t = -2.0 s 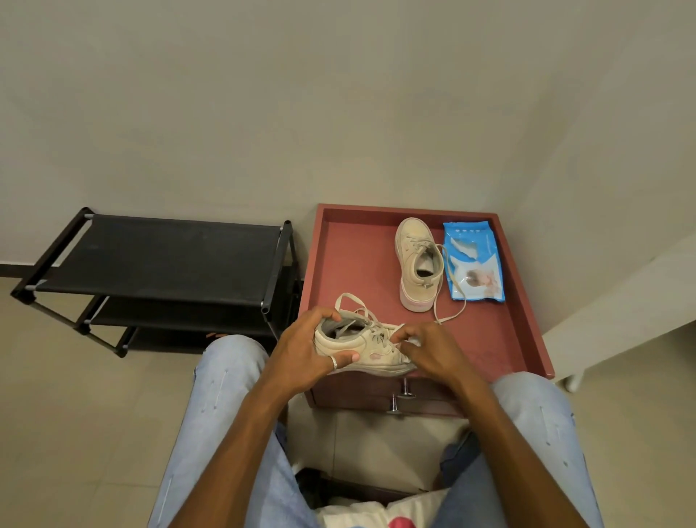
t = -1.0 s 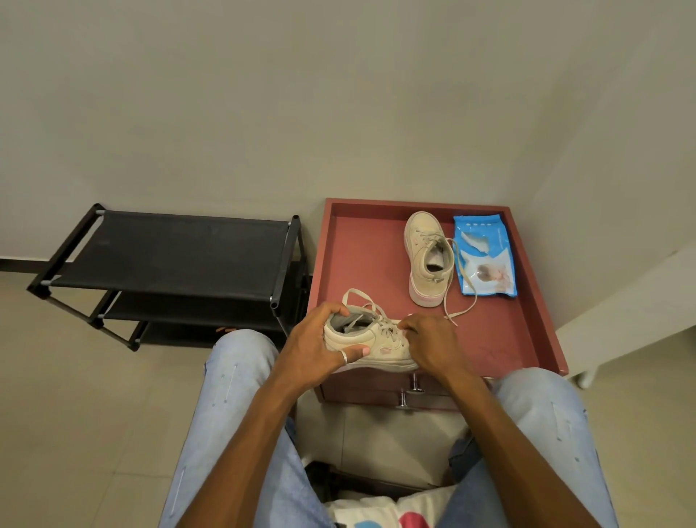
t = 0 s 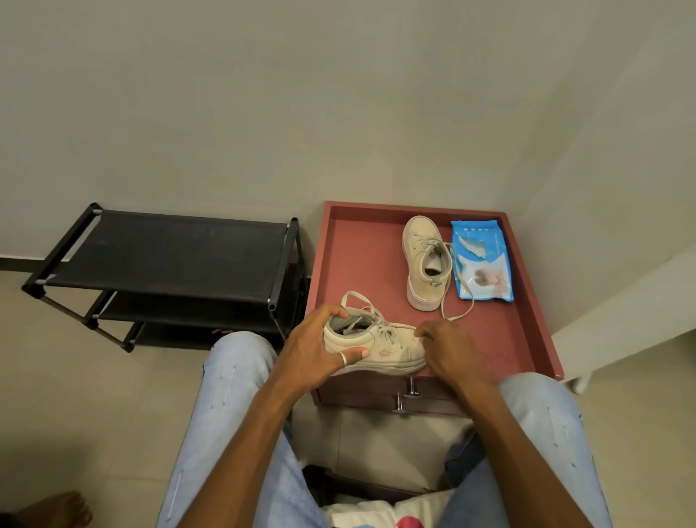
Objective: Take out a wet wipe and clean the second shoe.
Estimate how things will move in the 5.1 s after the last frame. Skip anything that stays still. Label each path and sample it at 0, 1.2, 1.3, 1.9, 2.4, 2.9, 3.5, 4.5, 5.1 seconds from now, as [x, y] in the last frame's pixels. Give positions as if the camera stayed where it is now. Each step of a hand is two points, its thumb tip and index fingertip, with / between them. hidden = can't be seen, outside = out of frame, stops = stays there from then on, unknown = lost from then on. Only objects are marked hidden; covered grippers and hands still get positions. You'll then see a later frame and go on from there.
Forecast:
cream sneaker with pink heel accent: [374, 345] [374, 346] [374, 347] [375, 336] [374, 336] [378, 335] [372, 337] stops
white wet wipe: hidden [417, 344] [416, 341] [414, 333] [411, 329] [435, 326] [410, 342] [346, 327] [365, 325]
left hand: [366, 353]/[347, 318] [368, 356]/[350, 319] [368, 357]/[351, 320] [368, 349]/[352, 312] [367, 346]/[352, 312] [365, 340]/[350, 313] [333, 286]/[348, 308] [296, 290]/[336, 311] [313, 288]/[335, 316]
right hand: [429, 342]/[414, 337] [415, 349]/[401, 349] [414, 348]/[402, 347] [414, 338]/[404, 335] [410, 335]/[399, 332] [433, 330]/[418, 326] [416, 346]/[402, 331] [340, 359]/[331, 347] [365, 352]/[352, 347]

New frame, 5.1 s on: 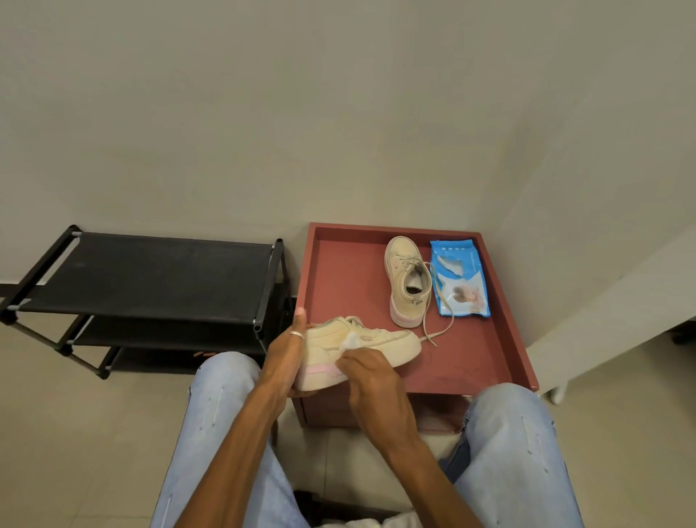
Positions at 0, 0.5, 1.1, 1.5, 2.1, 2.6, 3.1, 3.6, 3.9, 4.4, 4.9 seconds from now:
white wet wipe: [350, 343] [361, 339] [379, 341] [396, 339] [398, 342] [414, 347] [413, 352] [332, 344] [309, 355] [297, 366] [309, 357]
left hand: [300, 308]/[321, 335] [332, 334]/[321, 327] [345, 343]/[314, 327] [339, 342]/[314, 330] [339, 340]/[311, 328] [343, 349]/[315, 327] [341, 343]/[316, 326] [314, 324]/[325, 327] [310, 327]/[322, 328] stops
right hand: [350, 369]/[338, 365] [364, 374]/[351, 368] [389, 364]/[377, 356] [400, 368]/[387, 359] [405, 369]/[390, 360] [423, 356]/[405, 349] [421, 371]/[410, 347] [319, 381]/[307, 358] [300, 394]/[291, 387] [284, 403]/[278, 391] [295, 399]/[289, 377]

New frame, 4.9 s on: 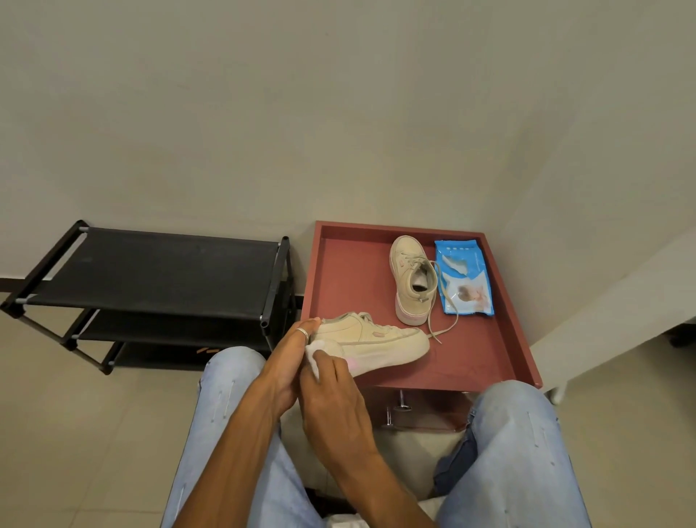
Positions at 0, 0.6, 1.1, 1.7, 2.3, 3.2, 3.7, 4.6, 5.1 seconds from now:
white wet wipe: [320, 351] [331, 358] [322, 369] [383, 349] [365, 349] [383, 343] [368, 354] [378, 346] [404, 335]
left hand: [319, 322]/[329, 328] [319, 322]/[328, 325] [315, 323]/[327, 329] [318, 323]/[326, 328] [316, 322]/[325, 326] [341, 331]/[326, 328] stops
right hand: [306, 391]/[300, 370] [338, 377]/[333, 372] [327, 382]/[318, 366] [391, 367]/[387, 356] [367, 364]/[360, 352] [392, 367]/[384, 359] [378, 370]/[375, 365] [388, 366]/[383, 359] [412, 354]/[404, 348]

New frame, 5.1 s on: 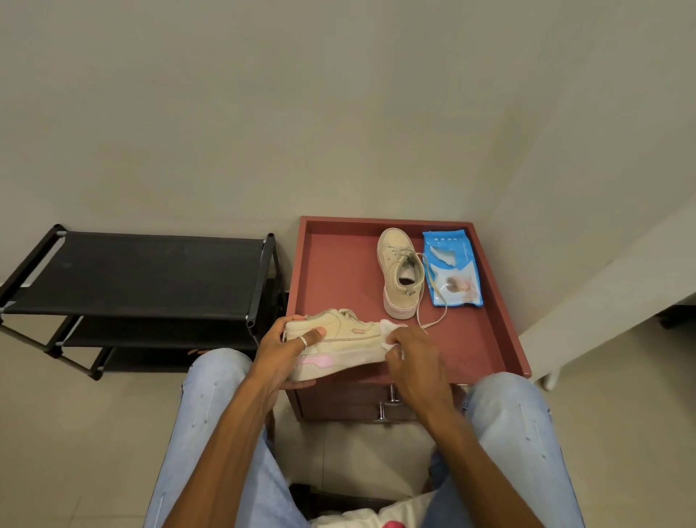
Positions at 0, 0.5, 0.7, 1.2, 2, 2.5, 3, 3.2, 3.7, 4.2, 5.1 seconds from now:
cream sneaker with pink heel accent: [345, 343] [345, 343] [345, 343] [348, 344] [349, 345] [354, 354] [352, 350] [353, 350] [353, 353] [351, 353] [362, 351]
white wet wipe: [389, 331] [397, 334] [412, 329] [413, 327] [414, 333] [411, 348] [417, 350] [415, 347] [404, 340] [395, 346] [324, 335]
left hand: [324, 332]/[311, 321] [324, 332]/[312, 320] [322, 332]/[311, 321] [323, 332]/[312, 319] [325, 333]/[311, 317] [329, 351]/[324, 322] [327, 342]/[318, 317] [325, 341]/[318, 317] [326, 347]/[319, 319] [337, 348]/[325, 319] [337, 376]/[328, 320]
right hand: [399, 350]/[391, 344] [406, 350]/[403, 346] [417, 343]/[413, 340] [419, 343]/[411, 336] [418, 339]/[414, 328] [404, 345]/[406, 353] [424, 357]/[422, 344] [417, 348]/[410, 350] [404, 343]/[395, 351] [406, 357]/[394, 350] [336, 370]/[319, 346]

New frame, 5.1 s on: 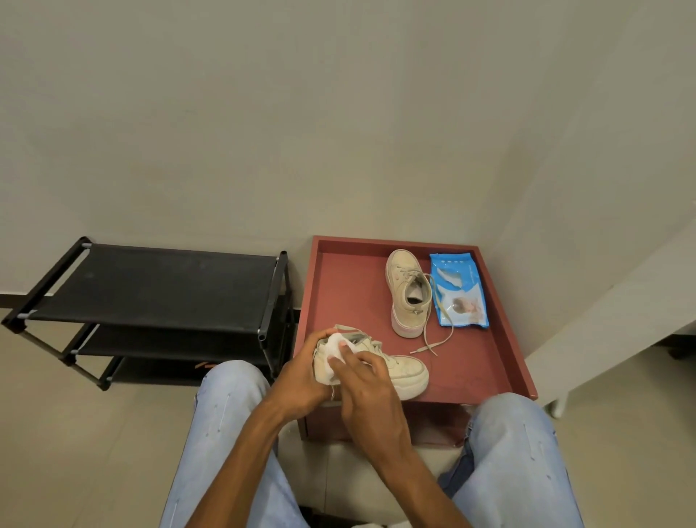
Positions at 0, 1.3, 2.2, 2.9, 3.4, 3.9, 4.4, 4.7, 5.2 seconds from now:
cream sneaker with pink heel accent: [372, 365] [362, 365] [352, 347] [377, 348] [383, 353] [393, 362] [377, 377] [373, 388] [384, 359]
white wet wipe: [336, 347] [392, 346] [374, 361] hidden hidden hidden hidden hidden hidden
left hand: [347, 389]/[340, 334] [355, 395]/[344, 340] [363, 370]/[334, 327] [352, 335]/[355, 317] [354, 351]/[344, 324] [375, 354]/[369, 324] [289, 311]/[297, 310] [307, 323]/[310, 316] [318, 324]/[329, 334]
right hand: [347, 381]/[331, 358] [401, 356]/[393, 342] [379, 366]/[371, 350] [355, 370]/[385, 336] [402, 362]/[404, 342] [425, 370]/[413, 339] [417, 376]/[405, 344] [418, 381]/[402, 350] [435, 363]/[419, 339]

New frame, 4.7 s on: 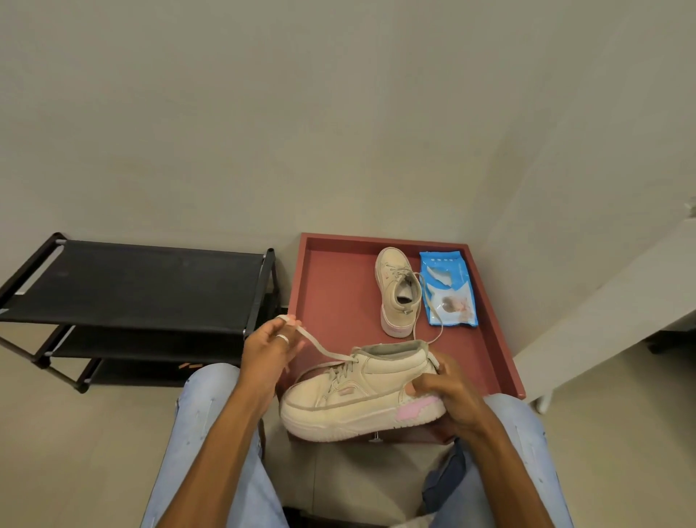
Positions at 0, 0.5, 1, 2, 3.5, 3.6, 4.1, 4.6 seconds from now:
cream sneaker with pink heel accent: [363, 393] [375, 362] [369, 350] [343, 341] [350, 362] [348, 362] [350, 364] [354, 362]
white wet wipe: hidden hidden hidden [450, 345] [328, 336] [313, 332] [310, 334] [295, 323]
left hand: [295, 325]/[298, 317] [306, 327]/[317, 336] [316, 347]/[315, 322] [327, 344]/[291, 318] [329, 398]/[309, 338] [325, 398]/[308, 340] [331, 389]/[305, 334] [309, 363]/[303, 348]
right hand: [409, 386]/[393, 353] [427, 367]/[410, 342] [433, 339]/[403, 330] [453, 347]/[452, 344] [338, 347]/[326, 334] [327, 346]/[314, 332] [323, 356]/[308, 339] [317, 368]/[322, 357]

